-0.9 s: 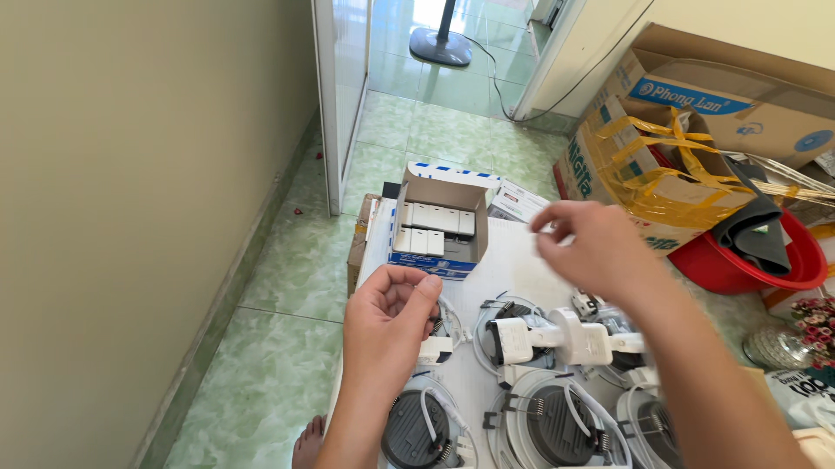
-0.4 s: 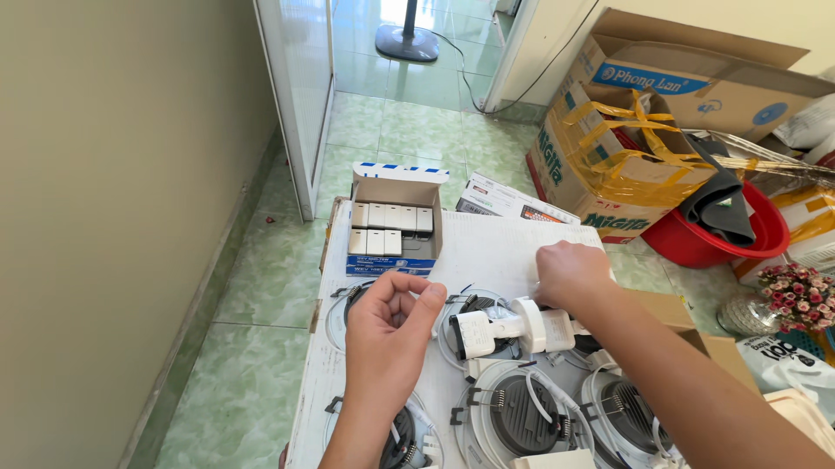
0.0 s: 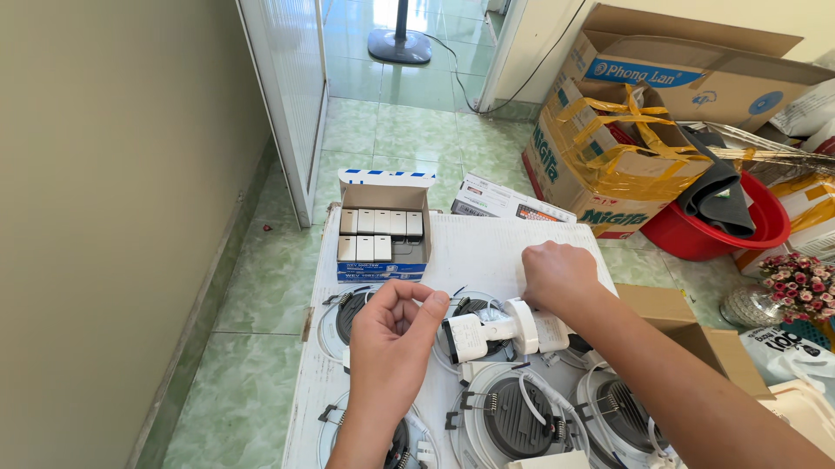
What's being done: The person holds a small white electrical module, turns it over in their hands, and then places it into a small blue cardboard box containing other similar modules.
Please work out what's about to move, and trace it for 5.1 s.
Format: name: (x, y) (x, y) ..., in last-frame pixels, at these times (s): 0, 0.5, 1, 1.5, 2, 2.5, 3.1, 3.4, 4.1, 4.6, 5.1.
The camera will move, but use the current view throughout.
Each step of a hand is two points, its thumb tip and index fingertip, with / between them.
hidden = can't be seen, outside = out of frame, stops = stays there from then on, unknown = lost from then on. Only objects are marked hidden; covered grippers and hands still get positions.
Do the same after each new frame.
small white electrical switch module: (538, 288) (539, 287) (527, 289) (517, 313) (525, 326) (537, 331) (547, 337) (549, 337) (544, 340) (552, 335) (542, 335)
left hand: (441, 295)/(438, 307) (446, 297)/(441, 308) (449, 299)/(446, 312) (518, 340)/(501, 312) (523, 355)/(511, 300) (537, 362)/(522, 306) (542, 367)/(528, 307) (544, 359)/(531, 310) (550, 367)/(534, 323) (531, 355)/(520, 314) (534, 361)/(519, 317)
right hand: (543, 290)/(539, 280) (531, 299)/(552, 287) (522, 300)/(530, 283) (517, 347)/(523, 310) (550, 355)/(539, 318) (534, 361)/(529, 312) (544, 363)/(536, 311) (540, 372)/(541, 316) (552, 360)/(530, 336) (538, 375)/(534, 314) (539, 368)/(530, 313)

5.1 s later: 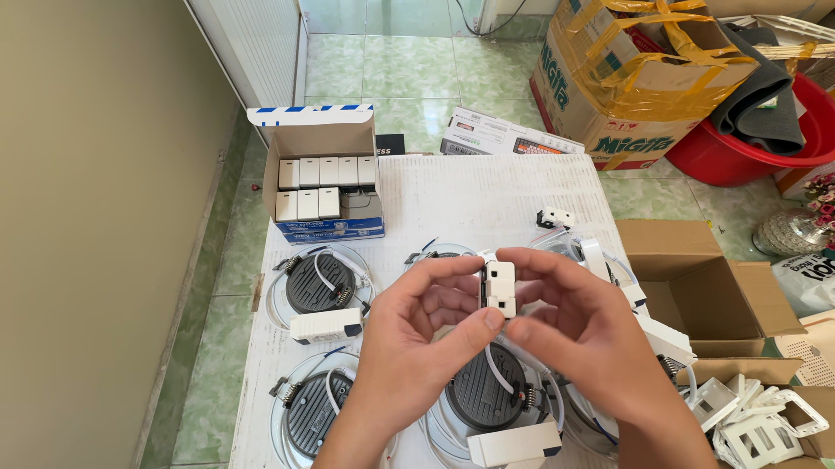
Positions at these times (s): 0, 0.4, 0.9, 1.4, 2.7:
right hand: (508, 322)/(501, 259) (515, 314)/(507, 272) (501, 323)/(504, 274) (510, 310)/(496, 286) (494, 327)/(508, 273)

